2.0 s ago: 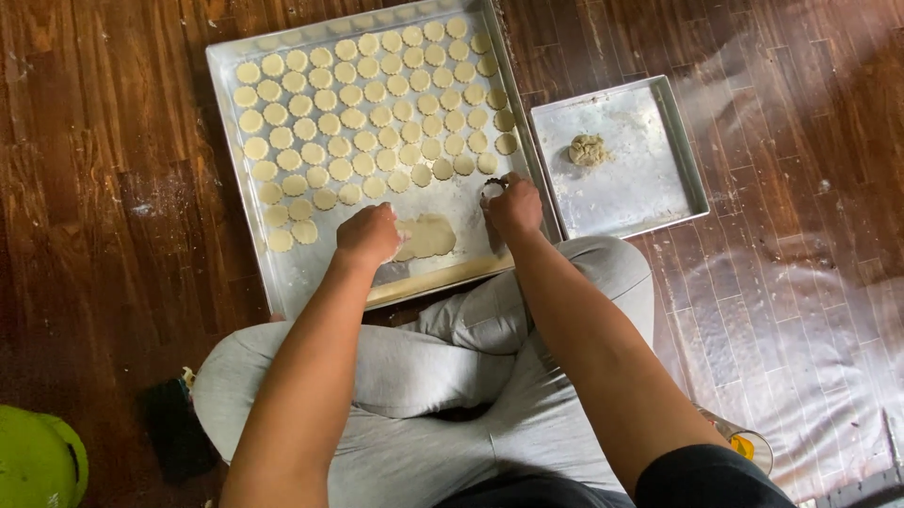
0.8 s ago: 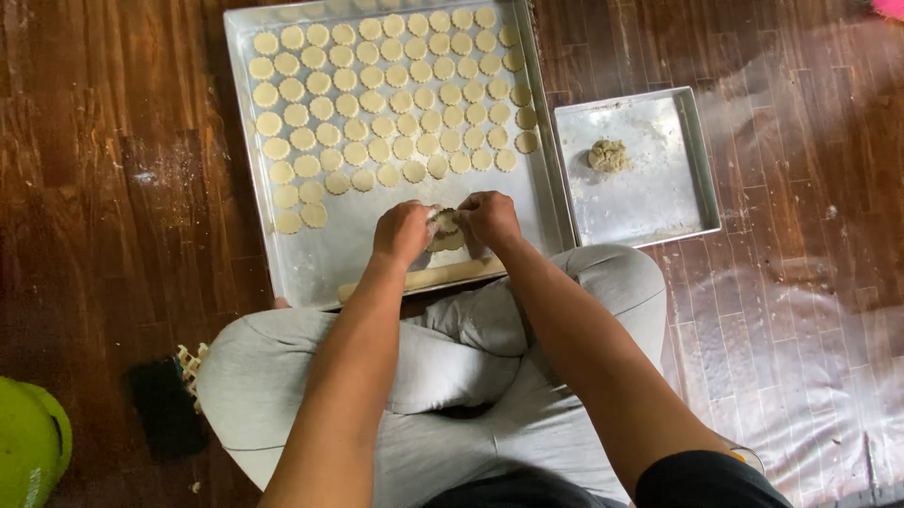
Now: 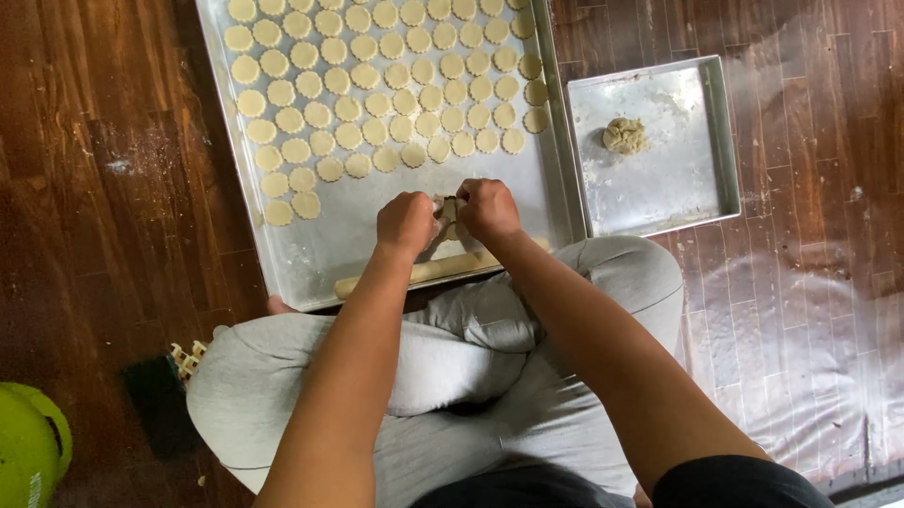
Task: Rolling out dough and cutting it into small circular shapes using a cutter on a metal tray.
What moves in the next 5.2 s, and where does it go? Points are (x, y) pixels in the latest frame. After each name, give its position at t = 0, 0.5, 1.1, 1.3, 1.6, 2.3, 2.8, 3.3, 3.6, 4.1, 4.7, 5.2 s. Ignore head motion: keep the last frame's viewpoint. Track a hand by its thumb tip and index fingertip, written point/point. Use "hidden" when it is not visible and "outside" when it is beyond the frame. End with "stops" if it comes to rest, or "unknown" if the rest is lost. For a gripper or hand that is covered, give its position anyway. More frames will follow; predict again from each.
round fluted metal cutter: (455, 209) (456, 209) (452, 209) (453, 209) (453, 207) (454, 211) (465, 197) (429, 224) stops
left hand: (432, 225)/(423, 219) (431, 221)/(425, 219) (434, 215)/(429, 222) (427, 220)/(428, 223) (428, 220)/(430, 221) (413, 222)/(411, 205) (413, 222)/(409, 206) (398, 215)/(400, 207) stops
right hand: (471, 202)/(460, 204) (471, 202)/(470, 206) (458, 201)/(464, 199) (461, 204)/(465, 206) (464, 202)/(466, 202) (465, 205)/(459, 203) (457, 198)/(463, 181) (431, 225)/(423, 206) (429, 222)/(422, 213) (428, 221)/(427, 218) (427, 221)/(431, 219) (432, 223)/(435, 216)

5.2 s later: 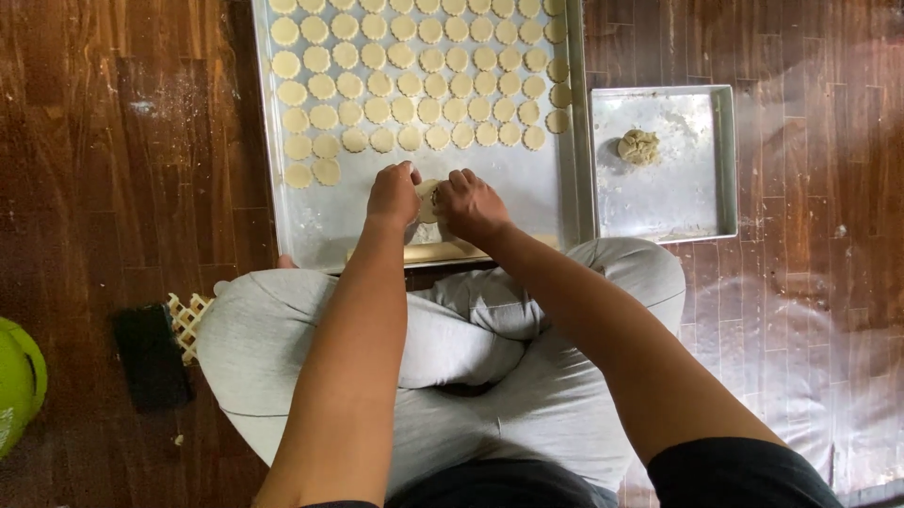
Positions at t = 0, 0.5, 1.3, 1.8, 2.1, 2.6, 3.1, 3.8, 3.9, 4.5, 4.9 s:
round fluted metal cutter: (441, 200) (447, 195) (432, 194) (436, 187) (528, 168) (519, 181) stops
flattened piece of dough: (428, 203) (428, 203) (428, 203) (428, 203) (428, 203) (490, 200) (503, 201) (503, 186) (500, 187) (483, 199) (486, 191)
left hand: (410, 198)/(415, 184) (412, 198)/(412, 184) (381, 180)/(383, 180) (387, 187)/(383, 186) (421, 193)/(419, 176) (423, 197)/(432, 191) (442, 180)/(448, 178) (444, 208)/(453, 206) (442, 213)/(452, 213) (452, 193)/(454, 192) (462, 189)/(457, 191)
right hand: (444, 205)/(448, 198) (445, 202)/(440, 180) (425, 208)/(428, 179) (432, 198)/(434, 168) (525, 173)/(528, 158) (461, 205)/(453, 169) (465, 185)/(451, 184) (474, 168)/(469, 161) (478, 164)/(472, 158) (467, 174)/(462, 153) (461, 162)/(463, 149)

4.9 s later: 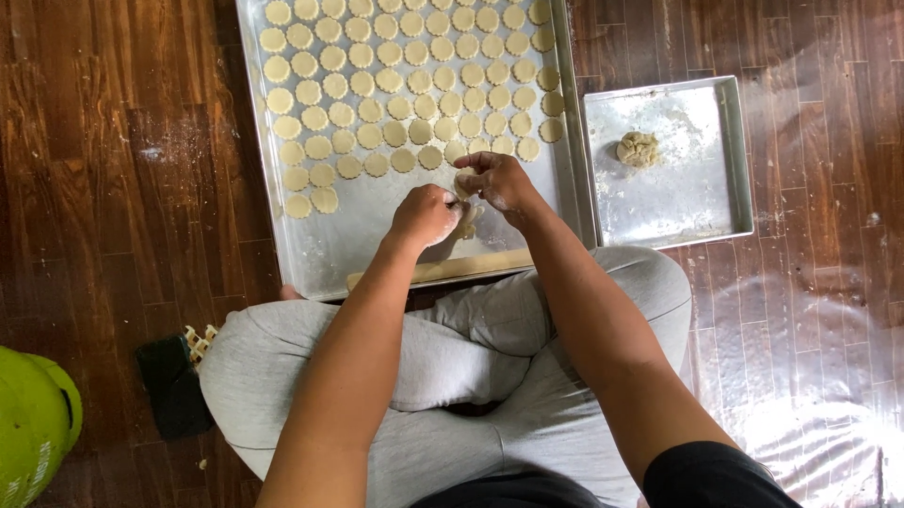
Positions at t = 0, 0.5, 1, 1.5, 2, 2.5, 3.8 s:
flattened piece of dough: (465, 219) hidden hidden hidden hidden hidden (654, 152)
small scalloped dough round: (465, 185) (438, 187) (342, 201) stops
small scalloped dough round: hidden (453, 207) (453, 207) (455, 208) (418, 202) (376, 195) (376, 195)
left hand: (458, 209)/(455, 210) (471, 254)/(470, 255) (474, 304)/(469, 309) (480, 308)/(476, 327) (479, 304)/(475, 314) (450, 254)/(450, 240) (522, 294)/(527, 259)
right hand: (454, 183)/(456, 169) (439, 185)/(440, 174) (385, 197)/(383, 185) (462, 217)/(455, 200) (417, 206)/(419, 200) (430, 197)/(419, 213) (546, 255)/(558, 227)

